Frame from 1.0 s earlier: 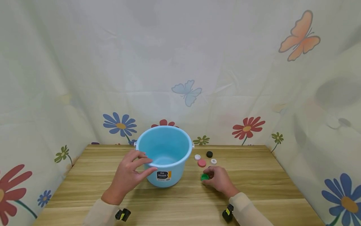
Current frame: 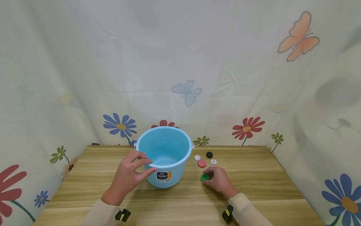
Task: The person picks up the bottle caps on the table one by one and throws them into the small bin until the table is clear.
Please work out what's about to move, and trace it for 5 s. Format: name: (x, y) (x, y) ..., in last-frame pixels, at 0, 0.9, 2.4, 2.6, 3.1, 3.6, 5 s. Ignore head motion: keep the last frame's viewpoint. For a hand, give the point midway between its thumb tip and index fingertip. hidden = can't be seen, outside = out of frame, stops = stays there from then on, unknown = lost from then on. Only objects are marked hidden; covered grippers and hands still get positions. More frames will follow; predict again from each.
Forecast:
green bottle cap: (205, 178) (207, 173) (206, 153) (204, 151) (201, 147) (196, 144) (183, 140)
right hand: (198, 176) (201, 170) (199, 152) (198, 150) (195, 146) (190, 143) (177, 139)

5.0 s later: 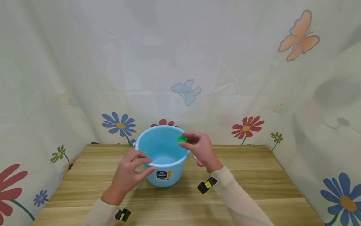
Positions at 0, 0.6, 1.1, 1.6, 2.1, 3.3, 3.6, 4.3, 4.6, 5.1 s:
right hand: (177, 138) (176, 139) (175, 137) (175, 136) (175, 135) (179, 135) (182, 136) (190, 138) (193, 140) (198, 144)

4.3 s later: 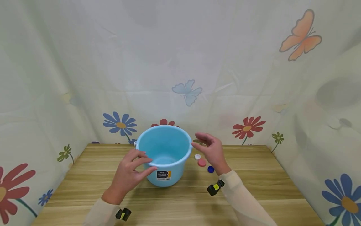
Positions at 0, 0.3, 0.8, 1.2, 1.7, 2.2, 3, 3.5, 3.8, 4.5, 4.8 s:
right hand: (190, 138) (193, 140) (198, 144) (201, 148) (204, 154) (205, 158) (207, 162) (206, 164) (205, 165) stops

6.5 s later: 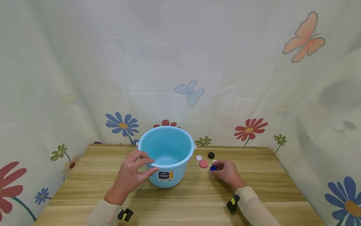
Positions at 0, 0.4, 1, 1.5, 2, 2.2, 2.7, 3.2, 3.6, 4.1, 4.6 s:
dark blue bottle cap: (213, 168) (213, 163) (212, 158) (209, 154) (207, 149) (205, 148) (202, 145) (196, 142) (194, 142) (190, 141) (188, 141)
right hand: (208, 167) (208, 162) (206, 157) (203, 153) (201, 149) (200, 147) (196, 145) (190, 142) (188, 142) (185, 141) (182, 140)

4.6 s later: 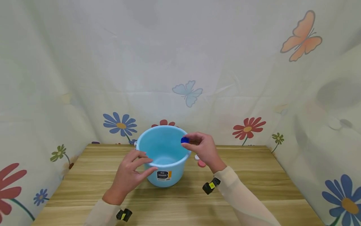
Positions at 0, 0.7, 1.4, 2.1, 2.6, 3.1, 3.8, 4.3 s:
right hand: (180, 140) (179, 141) (177, 137) (182, 136) (189, 137) (197, 140) (204, 145) (206, 149)

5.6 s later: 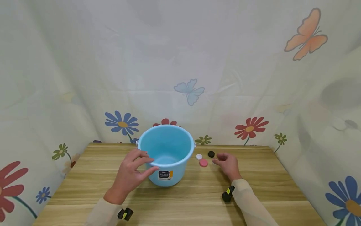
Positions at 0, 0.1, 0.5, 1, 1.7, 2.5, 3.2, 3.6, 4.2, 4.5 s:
small white bottle cap: (215, 161) (215, 161) (215, 161) (215, 161) (215, 162) (216, 160) (216, 161) (215, 157) (212, 147) (207, 143)
right hand: (211, 157) (211, 157) (210, 158) (210, 159) (210, 160) (210, 160) (211, 160) (209, 155) (205, 146) (202, 142)

